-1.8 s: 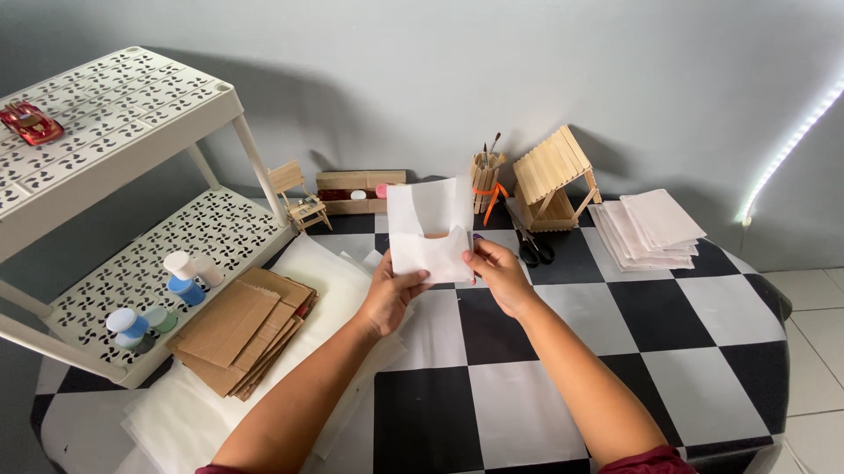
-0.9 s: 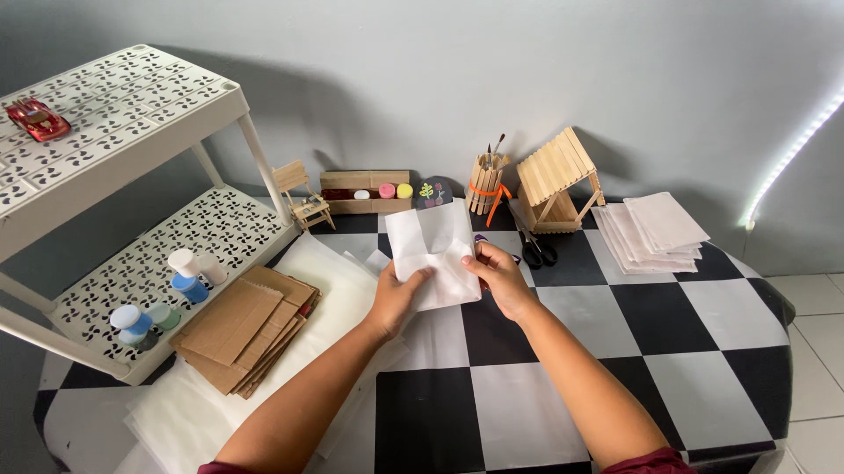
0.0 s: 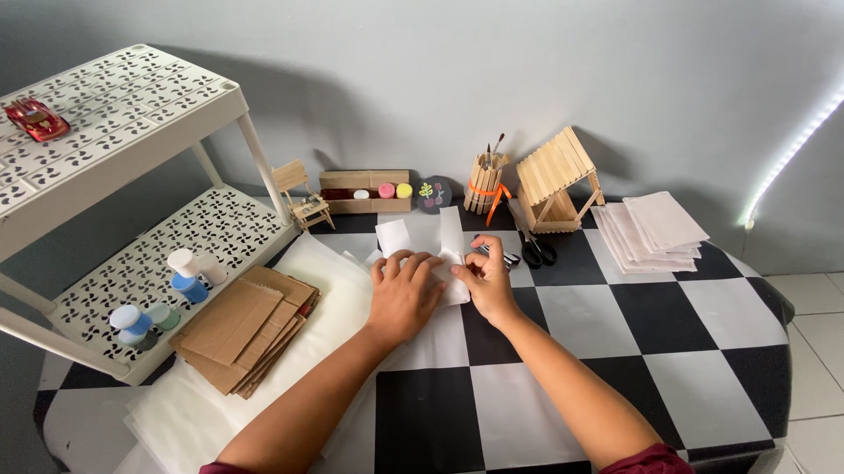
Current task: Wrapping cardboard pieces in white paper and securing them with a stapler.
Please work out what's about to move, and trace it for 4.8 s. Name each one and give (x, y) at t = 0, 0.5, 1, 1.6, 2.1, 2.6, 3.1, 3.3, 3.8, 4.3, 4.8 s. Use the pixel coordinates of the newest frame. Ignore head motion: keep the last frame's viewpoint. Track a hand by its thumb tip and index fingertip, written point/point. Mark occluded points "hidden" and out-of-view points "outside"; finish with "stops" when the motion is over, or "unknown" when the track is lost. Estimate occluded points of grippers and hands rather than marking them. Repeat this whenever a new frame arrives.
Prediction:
white paper-wrapped cardboard packet: (440, 266) (422, 251) (422, 248) (424, 250) (435, 262) (436, 269) (439, 270) (443, 260) (440, 274) stops
left hand: (442, 287)/(440, 262) (434, 274)/(431, 265) (429, 274)/(427, 268) (431, 271)/(425, 269) (425, 261)/(370, 226) (422, 258)/(415, 252) (418, 257)/(375, 221) (440, 298)/(445, 286) (408, 265)/(390, 236) (422, 267)/(419, 259) (416, 263)/(415, 258)
right hand: (453, 267)/(472, 246) (445, 271)/(450, 265) (451, 266)/(450, 266) (449, 268)/(448, 263) (465, 258)/(467, 248) (461, 262)/(462, 247) (458, 262)/(458, 262) (455, 267)/(457, 268) (459, 268)/(463, 265) stops

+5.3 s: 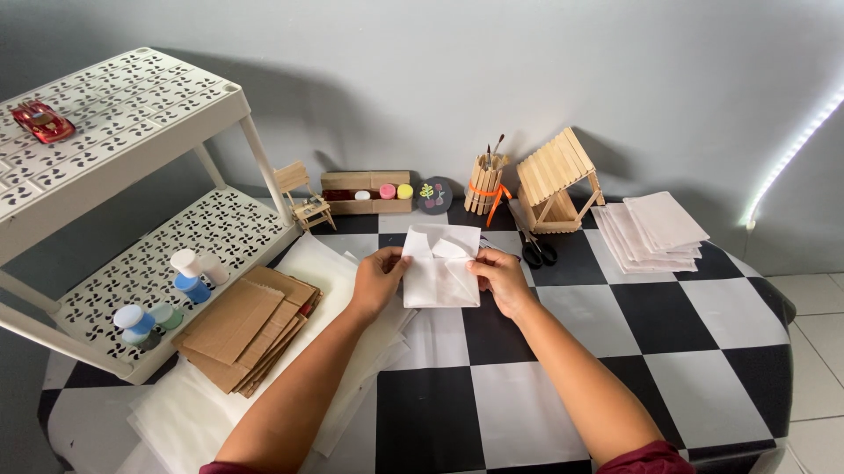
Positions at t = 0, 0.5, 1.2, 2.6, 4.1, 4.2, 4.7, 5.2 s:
white paper-wrapped cardboard packet: (442, 273) (442, 283) (443, 270) (454, 305) (462, 306) (457, 288) (440, 247) (440, 293)
purple and silver stapler: (497, 250) (497, 250) hidden (491, 248) (483, 246) (502, 246) (491, 255) (477, 258)
left hand: (410, 260)/(410, 255) (406, 267)/(417, 258) (418, 267)/(408, 237) (439, 284)/(439, 265) (439, 287)/(439, 269) (430, 277)/(429, 258) (422, 274)/(415, 249) (417, 256)/(432, 259)
right hand: (465, 265)/(467, 263) (473, 267)/(465, 261) (467, 260)/(467, 249) (496, 258)/(499, 261) (470, 248)/(474, 242) (488, 243)/(496, 237) (470, 249)/(478, 250) (451, 275)/(463, 268)

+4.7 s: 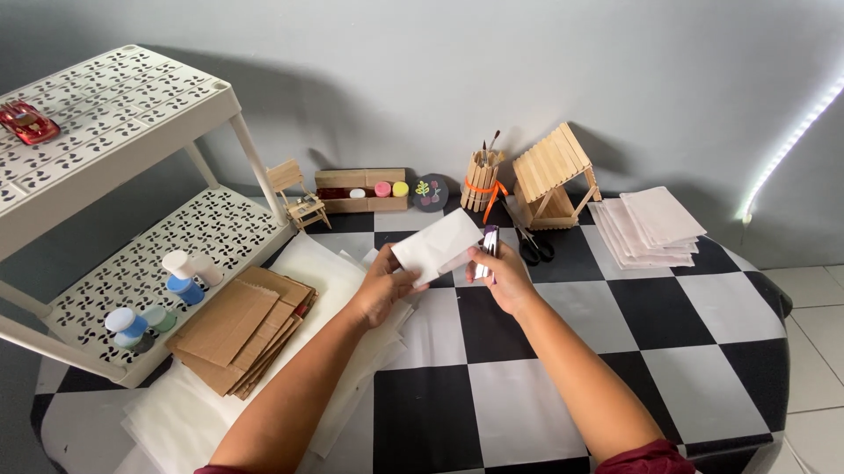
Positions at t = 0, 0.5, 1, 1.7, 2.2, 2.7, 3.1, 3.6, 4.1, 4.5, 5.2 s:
white paper-wrapped cardboard packet: (437, 246) (437, 293) (429, 304) (425, 308) (425, 307) (432, 313) (437, 319) (437, 323) stops
purple and silver stapler: (488, 254) (474, 257) (461, 263) (459, 269) (455, 266) (465, 260) (480, 252) (468, 260) stops
left hand: (418, 273)/(412, 248) (414, 255)/(429, 258) (428, 261)/(433, 261) (429, 268)/(432, 262) (435, 277)/(430, 262) (440, 282)/(435, 269) (444, 298)/(441, 297) stops
right hand: (466, 248)/(475, 249) (448, 274)/(460, 267) (442, 281)/(453, 277) (441, 286)/(435, 274) (441, 276)/(435, 264) (443, 280)/(451, 261) (480, 242)/(477, 239) (465, 251)/(468, 252) (462, 251)/(465, 252) (457, 253)/(461, 255) (457, 256)/(459, 255)

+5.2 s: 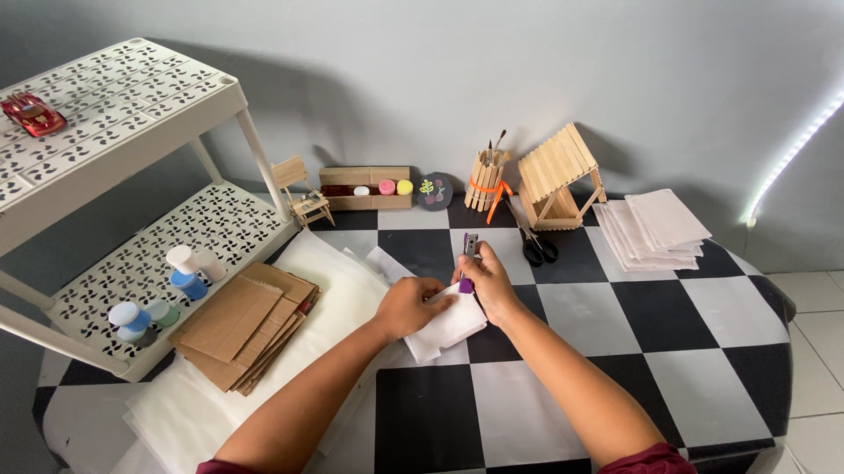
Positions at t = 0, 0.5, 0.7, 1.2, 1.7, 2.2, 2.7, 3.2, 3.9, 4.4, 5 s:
white paper-wrapped cardboard packet: (444, 325) (442, 283) (441, 287) (440, 267) (433, 240) (441, 259) (431, 282) (431, 289) (432, 294) (430, 295) (431, 306)
purple and silver stapler: (468, 262) (491, 255) (476, 256) (492, 242) (490, 251) (490, 252) (465, 266) (465, 268) (464, 266) (463, 266) (474, 253)
left hand: (451, 302)/(446, 300) (426, 268)/(422, 260) (430, 268)/(421, 255) (422, 260)/(419, 250) (409, 253)/(404, 248) (414, 264)/(412, 251) (435, 271)/(427, 257) (435, 272)/(426, 262) (436, 276)/(440, 276) (436, 274)/(428, 266) (440, 288)/(429, 284)
right hand: (460, 255)/(462, 255) (483, 237)/(483, 241) (453, 269)/(468, 256) (486, 240)/(482, 238) (483, 240)/(474, 236) (473, 248)/(479, 248) (448, 271)/(452, 267) (452, 268)/(452, 267) (450, 274)/(454, 268) (447, 273)/(451, 268) (476, 245)/(474, 247)

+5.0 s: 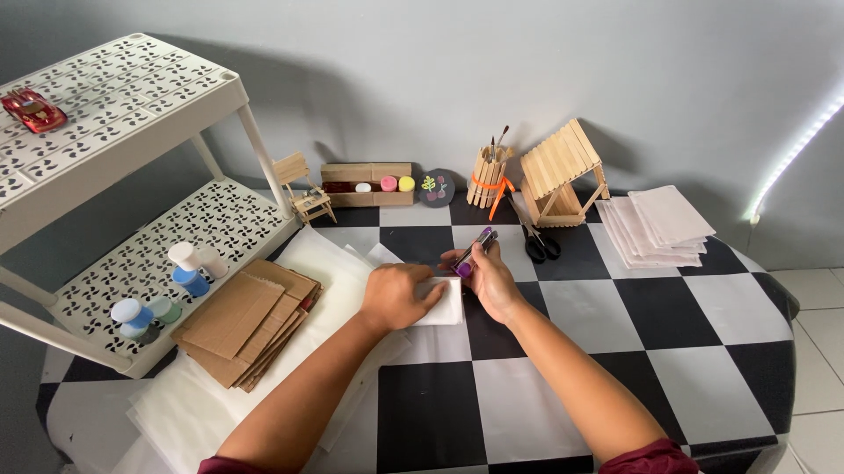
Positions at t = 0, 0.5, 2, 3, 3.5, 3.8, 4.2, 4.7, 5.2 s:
white paper-wrapped cardboard packet: (433, 305) (432, 306) (445, 289) (436, 264) (433, 261) (427, 253) (426, 247) stops
purple and silver stapler: (476, 252) (470, 257) (478, 245) (497, 236) (493, 237) (494, 246) (497, 247) (503, 249) (503, 249)
left hand: (442, 286)/(431, 283) (441, 287)/(428, 283) (440, 281)/(438, 272) (422, 264)/(430, 258) (420, 261)/(430, 261) (423, 263)/(432, 265) (431, 268)/(433, 272) (433, 278)/(432, 267) (411, 250)/(401, 228)
right hand: (478, 243)/(477, 245) (469, 245)/(468, 247) (485, 240)/(478, 231) (513, 228)/(497, 216) (510, 230)/(496, 218) (483, 249)/(491, 240) (481, 239)/(487, 240) (461, 256)/(456, 259) (463, 256)/(452, 254)

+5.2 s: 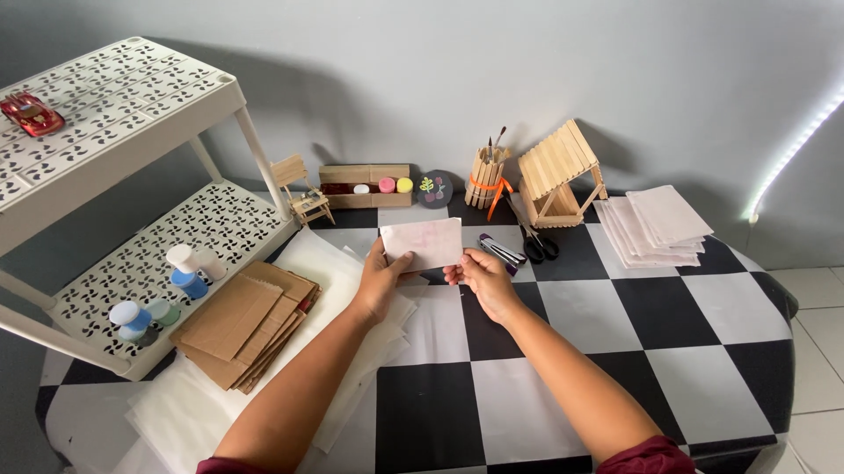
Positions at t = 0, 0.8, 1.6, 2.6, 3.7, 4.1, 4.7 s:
white paper-wrapped cardboard packet: (422, 245) (422, 246) (422, 244) (438, 243) (673, 211) (670, 216) (668, 221)
left hand: (410, 253)/(400, 231) (408, 252)/(405, 241) (404, 244)/(410, 244) (397, 242)/(405, 240) (630, 240)/(650, 226) (658, 243)/(667, 226) (655, 245)/(664, 231)
right hand: (462, 258)/(451, 256) (455, 262)/(452, 258) (454, 258)/(446, 262) (469, 253)/(474, 247) (668, 252)/(691, 248) (667, 243)/(707, 238) (693, 249)/(692, 232)

